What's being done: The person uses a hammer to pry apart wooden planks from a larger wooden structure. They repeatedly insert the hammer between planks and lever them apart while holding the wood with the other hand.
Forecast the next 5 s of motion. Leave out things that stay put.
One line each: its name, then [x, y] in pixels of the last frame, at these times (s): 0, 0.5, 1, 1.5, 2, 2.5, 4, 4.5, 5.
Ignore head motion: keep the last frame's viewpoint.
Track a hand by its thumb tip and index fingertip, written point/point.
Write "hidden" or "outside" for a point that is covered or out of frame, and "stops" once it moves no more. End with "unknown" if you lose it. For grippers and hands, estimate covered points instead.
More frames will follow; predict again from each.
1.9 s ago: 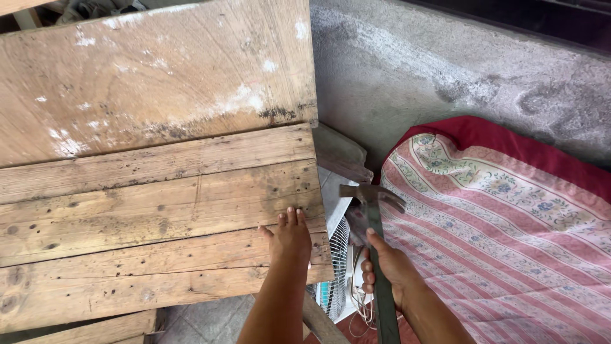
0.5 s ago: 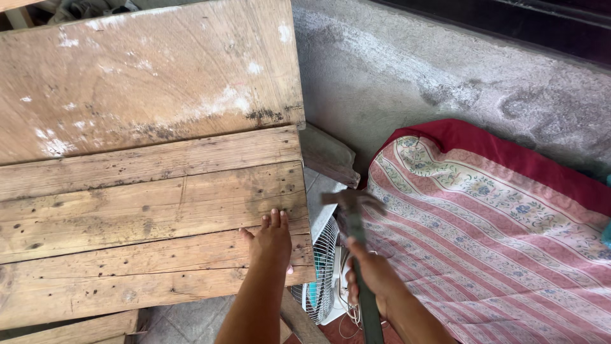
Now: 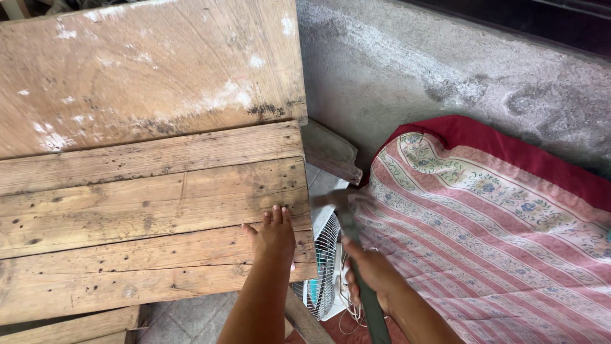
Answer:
claw hammer with green handle: [351, 239] [363, 241] [359, 242] [370, 242] [368, 247] [363, 253] stops
left hand: [287, 261]/[285, 206] [293, 268]/[290, 217] [288, 252]/[289, 218] [288, 248]/[290, 217] [287, 248]/[292, 220] [291, 267]/[281, 239] [283, 249]/[283, 253] stops
right hand: [348, 240]/[352, 266] [357, 238]/[359, 265] [353, 244]/[353, 269] [362, 241]/[362, 265] [362, 247]/[362, 273] [355, 252]/[356, 276] [356, 259]/[362, 283] [361, 257]/[365, 281] [359, 254]/[361, 278]

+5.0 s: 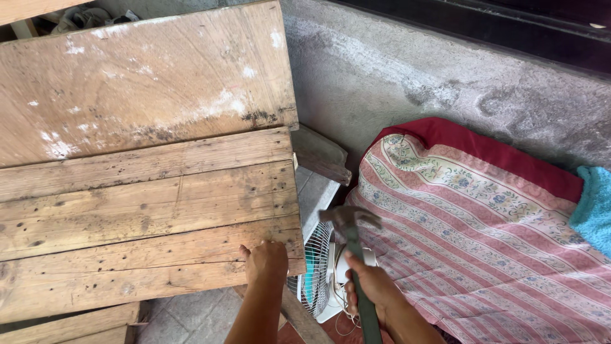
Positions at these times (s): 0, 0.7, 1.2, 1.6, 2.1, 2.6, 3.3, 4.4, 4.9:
claw hammer with green handle: [356, 254] [371, 267] [371, 261] [360, 269] [348, 275] [353, 275] [358, 282] [354, 280] [362, 285]
left hand: [274, 254]/[275, 256] [274, 253]/[272, 243] [278, 263]/[272, 244] [280, 264]/[272, 240] [282, 269]/[274, 240] [281, 269]/[273, 239] [280, 276]/[270, 240] [280, 271]/[273, 240] [291, 285]/[277, 247]
right hand: [348, 254]/[350, 278] [361, 272]/[363, 292] [358, 266]/[361, 285] [349, 279]/[356, 300] [338, 284]/[343, 304] [342, 281]/[346, 302] [350, 287]/[353, 310] [342, 289]/[345, 311] [353, 292]/[355, 316]

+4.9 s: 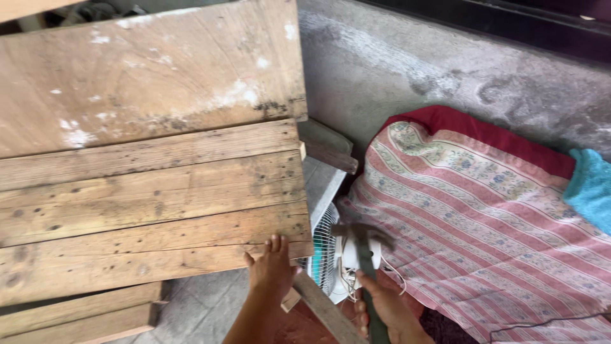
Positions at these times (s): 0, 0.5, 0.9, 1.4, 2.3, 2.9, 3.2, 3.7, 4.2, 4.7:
claw hammer with green handle: [368, 268] [363, 271] [360, 267] [368, 270] [371, 267] [359, 274] [355, 277] [358, 271] [357, 284] [356, 282]
left hand: [298, 269]/[284, 234] [274, 273]/[267, 242] [266, 270]/[268, 240] [267, 279]/[269, 244] [266, 269]/[272, 244] [267, 262]/[271, 242] [265, 262]/[269, 241] [266, 262]/[271, 243] [268, 259]/[271, 241] [265, 273]/[270, 241]
right hand: [359, 274]/[362, 296] [353, 277]/[356, 299] [349, 276]/[354, 297] [355, 262]/[359, 281] [361, 259]/[363, 278] [350, 272]/[356, 294] [347, 276]/[352, 298] [348, 274]/[354, 294] [352, 291]/[358, 315] [344, 288]/[350, 312]

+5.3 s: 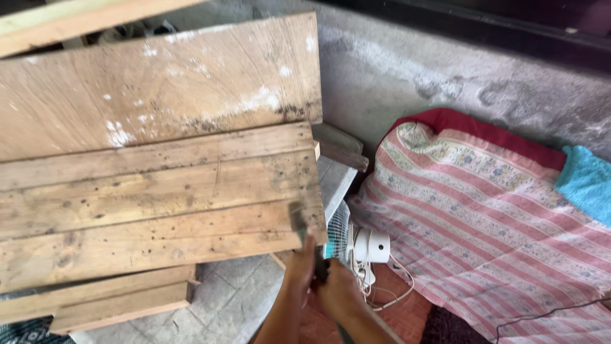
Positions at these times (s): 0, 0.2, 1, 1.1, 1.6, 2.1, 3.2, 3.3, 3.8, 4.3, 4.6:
claw hammer with green handle: [313, 251] [286, 264] [216, 284] [214, 288] [213, 269] [222, 276] [208, 317] [205, 318] [216, 301] [205, 315] [214, 304]
left hand: [310, 239]/[319, 257] [299, 255]/[302, 267] [215, 271]/[243, 284] [210, 274]/[243, 279] [210, 255]/[237, 267] [212, 261]/[238, 274] [192, 309]/[223, 298] [192, 310]/[223, 299] [198, 293]/[232, 282] [188, 303]/[222, 289] [200, 299]/[230, 291]
right hand: [315, 279]/[324, 270] [292, 295]/[290, 270] [262, 217]/[270, 226] [249, 214]/[259, 223] [244, 211]/[240, 190] [250, 212]/[243, 195] [224, 232]/[243, 210] [214, 232]/[238, 209] [206, 240]/[234, 213] [217, 246]/[236, 215] [220, 242]/[237, 213]

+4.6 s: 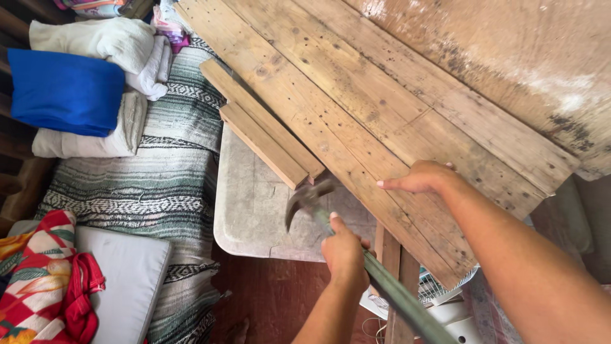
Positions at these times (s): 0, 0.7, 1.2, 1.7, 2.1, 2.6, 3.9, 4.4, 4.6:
claw hammer with green handle: [337, 230] [334, 244] [336, 241] [348, 248] [346, 256] [363, 252] [366, 275] [374, 283] [364, 283]
left hand: [333, 215]/[355, 236] [332, 228]/[359, 245] [334, 224]/[354, 246] [346, 231]/[375, 248] [341, 240]/[367, 255] [357, 235]/[384, 251] [359, 261]/[387, 275] [368, 270]/[395, 286] [363, 270]/[388, 283]
right hand: [381, 188]/[412, 176] [395, 204]/[427, 173] [400, 207]/[431, 189] [408, 209]/[426, 183] [406, 208]/[420, 183] [406, 208]/[423, 181] [416, 213]/[426, 179] [432, 223]/[412, 178] [434, 222]/[413, 178]

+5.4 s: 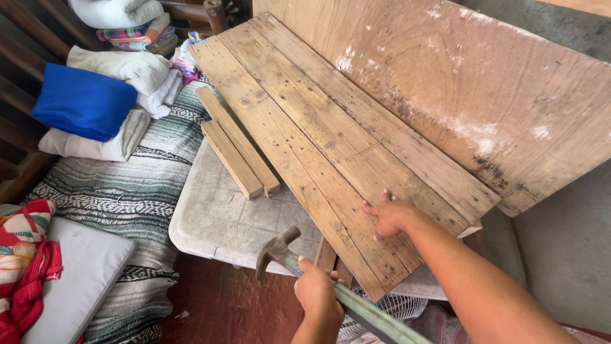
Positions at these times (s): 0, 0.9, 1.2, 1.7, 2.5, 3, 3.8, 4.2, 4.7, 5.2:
claw hammer with green handle: [305, 274] [314, 274] [299, 285] [310, 284] [310, 274] [318, 270] [294, 288] [323, 301] [317, 309] [334, 309]
left hand: [303, 258]/[326, 271] [314, 262]/[338, 279] [299, 270]/[324, 285] [311, 270]/[334, 286] [305, 259]/[328, 274] [312, 257]/[332, 276] [292, 273]/[315, 293] [320, 287]/[347, 302] [313, 291]/[341, 305] [328, 293]/[354, 306]
right hand: [379, 240]/[363, 201] [381, 240]/[361, 200] [384, 237]/[361, 199] [387, 229]/[360, 200] [390, 228]/[360, 202] [379, 243]/[360, 205] [383, 260]/[371, 215] [375, 263]/[360, 215] [372, 266]/[358, 217] [372, 267]/[357, 218]

